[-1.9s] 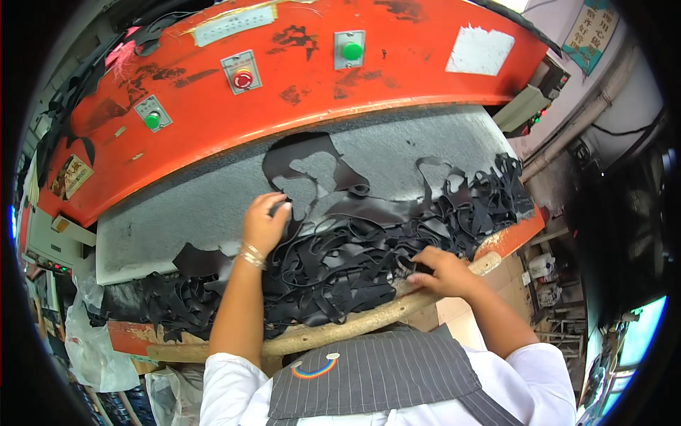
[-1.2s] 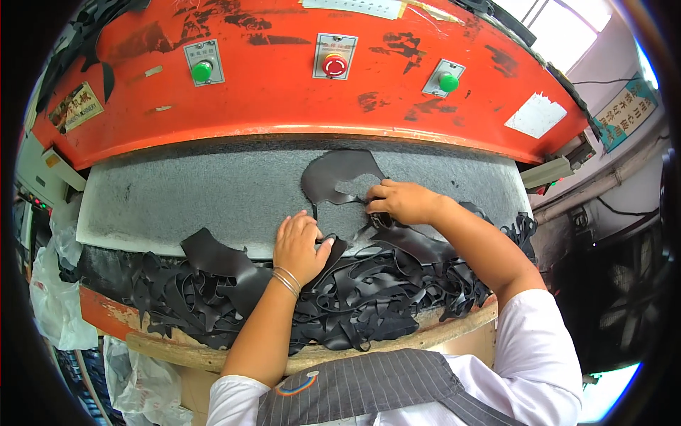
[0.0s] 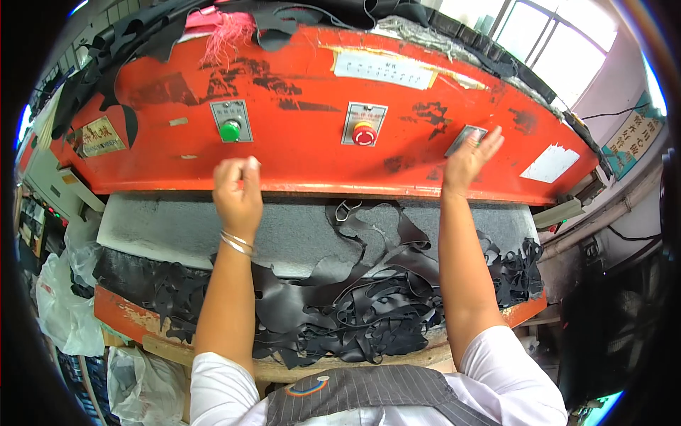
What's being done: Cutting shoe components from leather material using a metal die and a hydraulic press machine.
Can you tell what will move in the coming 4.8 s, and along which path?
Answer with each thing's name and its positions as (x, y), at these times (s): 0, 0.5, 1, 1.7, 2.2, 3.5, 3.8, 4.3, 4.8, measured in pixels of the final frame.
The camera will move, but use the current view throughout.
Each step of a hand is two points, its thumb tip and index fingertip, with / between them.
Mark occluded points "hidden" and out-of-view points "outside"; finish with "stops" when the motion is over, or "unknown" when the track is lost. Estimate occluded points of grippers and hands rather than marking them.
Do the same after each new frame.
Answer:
curved metal cutting die: (346, 211) (346, 211) (346, 211) (356, 187) (358, 188) (356, 190) (362, 170) (377, 183) (382, 187)
black leather sheet with cutouts: (335, 261) (335, 261) (335, 261) (348, 259) (351, 255) (339, 262) (336, 250) (334, 258) (331, 265)
left hand: (252, 164)/(250, 171) (312, 361)/(307, 358) (325, 370)/(320, 366) (351, 257)/(345, 233) (350, 253)/(345, 233) (334, 349)/(324, 349) (344, 220)/(337, 198) unknown
right hand: (469, 134)/(495, 128) (377, 367)/(377, 341) (379, 367)/(369, 353) (360, 200)/(361, 181) (363, 209)/(364, 179) (365, 210)/(373, 195) (360, 181)/(364, 176) (380, 199)/(385, 177) (424, 157)/(438, 149)

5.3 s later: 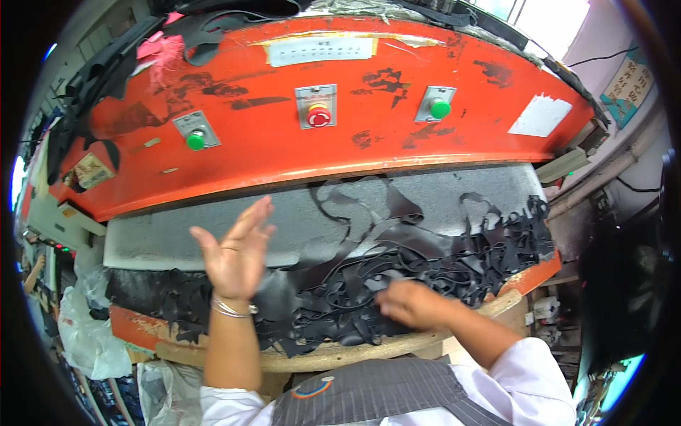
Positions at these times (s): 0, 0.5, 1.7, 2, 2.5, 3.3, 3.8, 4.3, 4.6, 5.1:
curved metal cutting die: (363, 168) (363, 168) (356, 165) (351, 162) (387, 156) (316, 256) (324, 290) (321, 212) (324, 213) (307, 233)
black leather sheet with cutouts: (325, 250) (325, 250) (316, 269) (276, 242) (284, 205) (300, 212) (320, 211) (299, 212) (303, 216) (302, 230)
left hand: (190, 232)/(258, 225) outside (222, 265)/(213, 258) (193, 201)/(190, 203) (247, 213)/(244, 198) (318, 223)/(309, 219) (320, 205)/(312, 202) (301, 227)/(303, 217) (303, 227)/(306, 216) (195, 179)/(200, 187)
right hand: (387, 309)/(380, 299) (392, 368)/(381, 348) (355, 172)/(369, 162) (343, 169)/(365, 160) (383, 168)/(397, 166) (328, 266)/(339, 245) (334, 298)/(336, 274) (329, 228)/(328, 202) (335, 233)/(334, 205) (445, 144)/(454, 138)

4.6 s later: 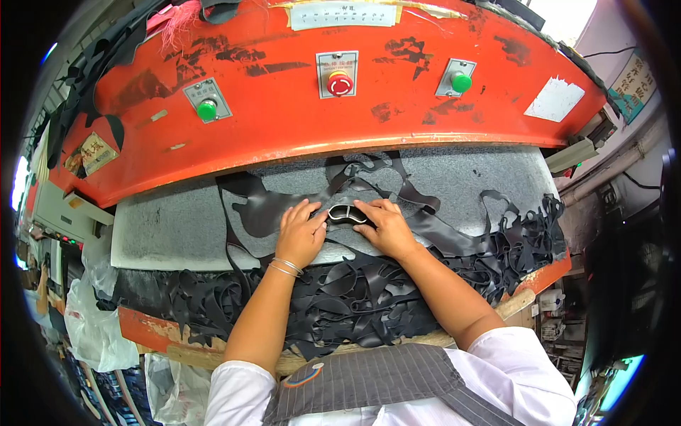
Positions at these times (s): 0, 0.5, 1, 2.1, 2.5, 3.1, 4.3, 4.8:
curved metal cutting die: (348, 214) (334, 240) hidden (285, 199) (279, 205) (269, 238) (273, 214) (244, 221)
black leather sheet with cutouts: (319, 211) (318, 226) (318, 226) (289, 215) (289, 218) (265, 254) (265, 220) (260, 224)
sliding press table with grey cutting board: (340, 240) (340, 240) (336, 239) (323, 246) stops
left hand: (322, 226)/(324, 214) (205, 181)/(210, 189) (328, 369)/(323, 365) (318, 245)/(302, 223) (311, 243)/(292, 225) (200, 168)/(196, 181) (259, 259)/(255, 244) (249, 246)/(240, 228)
right hand: (357, 232)/(356, 202) (480, 144)/(487, 138) (359, 378)/(358, 354) (309, 211)/(307, 187) (310, 222)/(304, 191) (477, 103)/(513, 96) (284, 219)/(298, 194) (263, 233)/(259, 206)

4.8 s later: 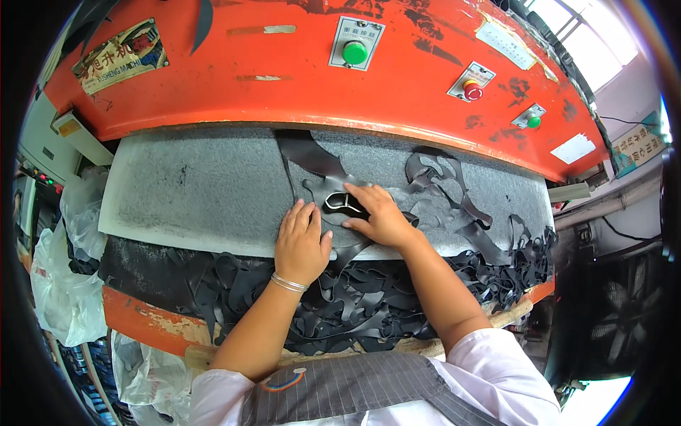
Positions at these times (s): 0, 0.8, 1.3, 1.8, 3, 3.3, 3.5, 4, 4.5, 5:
curved metal cutting die: (346, 204) (350, 215) (350, 215) (350, 215) (337, 192) (329, 187) (329, 187) (329, 187) (329, 187) (367, 181)
black leather sheet with cutouts: (338, 208) (359, 230) (359, 230) (359, 230) (354, 211) (357, 212) (357, 212) (357, 212) (357, 212) (340, 206)
sliding press table with grey cutting board: (335, 234) (335, 234) (349, 236) (341, 237) (345, 243) (345, 243) (345, 243) (341, 244) (332, 237) (332, 237)
left hand: (326, 233)/(316, 209) (409, 190)/(396, 191) (338, 384)/(330, 379) (334, 376)/(317, 374) (326, 230)/(317, 202) (338, 182)/(333, 176) (388, 137)/(367, 148) (319, 385)/(314, 379) (323, 337)/(317, 333) (332, 238)/(327, 232)
right hand: (347, 220)/(347, 188) (579, 170)/(584, 177) (372, 393)/(368, 364) (362, 376)/(354, 354) (359, 205)/(353, 172) (535, 148)/(541, 138) (567, 158)/(572, 166) (349, 392)/(341, 372) (362, 309)/(360, 280) (362, 193)/(375, 175)

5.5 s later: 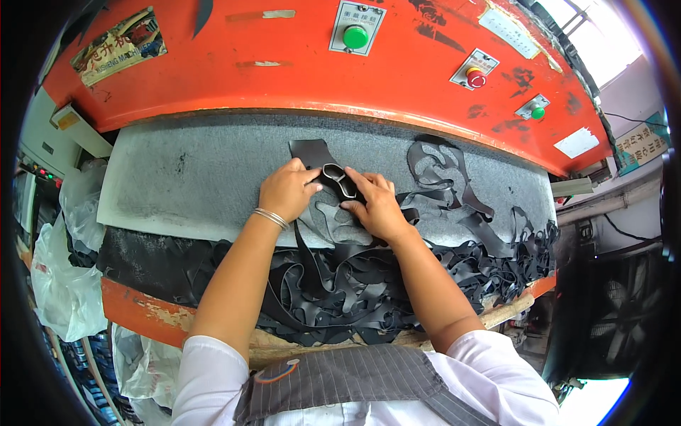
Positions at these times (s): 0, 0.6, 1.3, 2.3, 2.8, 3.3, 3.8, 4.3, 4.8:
curved metal cutting die: (339, 181) (345, 190) hidden (336, 144) (317, 157) (319, 157) (322, 157) (325, 157) (415, 130)
black leather sheet with cutouts: (351, 211) (359, 210) (359, 210) (346, 200) (345, 202) (384, 210) (384, 210) (384, 210) (395, 155)
sliding press table with grey cutting board: (335, 224) (335, 224) (335, 224) (335, 224) (335, 224) (335, 224) (335, 224) (373, 215) (396, 214)
left hand: (318, 188)/(318, 173) (326, 157)/(321, 153) (321, 370)/(313, 364) (310, 188)/(304, 172) (306, 184)/(301, 170) (410, 109)/(400, 112) (310, 362)/(300, 361) (312, 338)/(305, 338) (325, 158)/(315, 134)
right hand: (345, 208)/(347, 171) (522, 145)/(530, 135) (505, 220)/(510, 205) (334, 161)/(341, 142) (326, 180)/(326, 144) (571, 137)/(571, 144) (530, 180)/(524, 169) (317, 177)/(327, 153) (387, 146)/(401, 122)

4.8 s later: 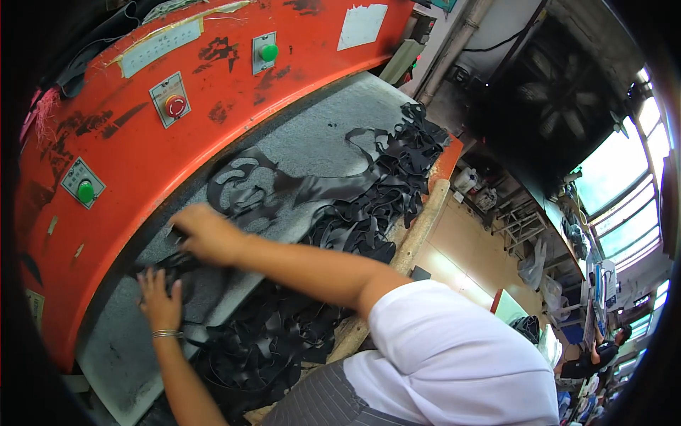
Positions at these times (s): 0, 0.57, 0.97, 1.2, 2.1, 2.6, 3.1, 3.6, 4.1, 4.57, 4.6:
curved metal cutting die: (179, 230) (338, 196) (368, 207) (372, 168) (287, 221) (292, 223) (302, 232) (302, 232) (302, 232) (286, 192) (275, 193)
black leather sheet with cutouts: (218, 229) (208, 288) (256, 265) (250, 233) (243, 242) (250, 235) (274, 280) (274, 280) (274, 280) (253, 229) (250, 230)
sliding press table with grey cutting board: (282, 234) (282, 234) (282, 234) (282, 234) (282, 234) (282, 234) (282, 234) (271, 270) (277, 268) stops
left hand: (177, 289)/(159, 277) (159, 379)/(146, 375) (250, 255)/(240, 255) (238, 213)/(230, 211) (237, 243)/(224, 225) (254, 245)/(218, 231) (148, 306)/(160, 322) (369, 367)/(361, 367) (342, 354)/(332, 350) (239, 228)/(235, 217) (238, 230)/(233, 219)
right hand: (187, 251)/(176, 225) (338, 209)/(333, 192) (366, 222)/(354, 207) (373, 182)/(363, 164) (305, 232)/(287, 210) (307, 232)/(288, 211) (366, 75)/(387, 50) (394, 338)/(378, 324) (376, 319)/(358, 304) (286, 205)/(289, 196) (280, 208)/(282, 196)

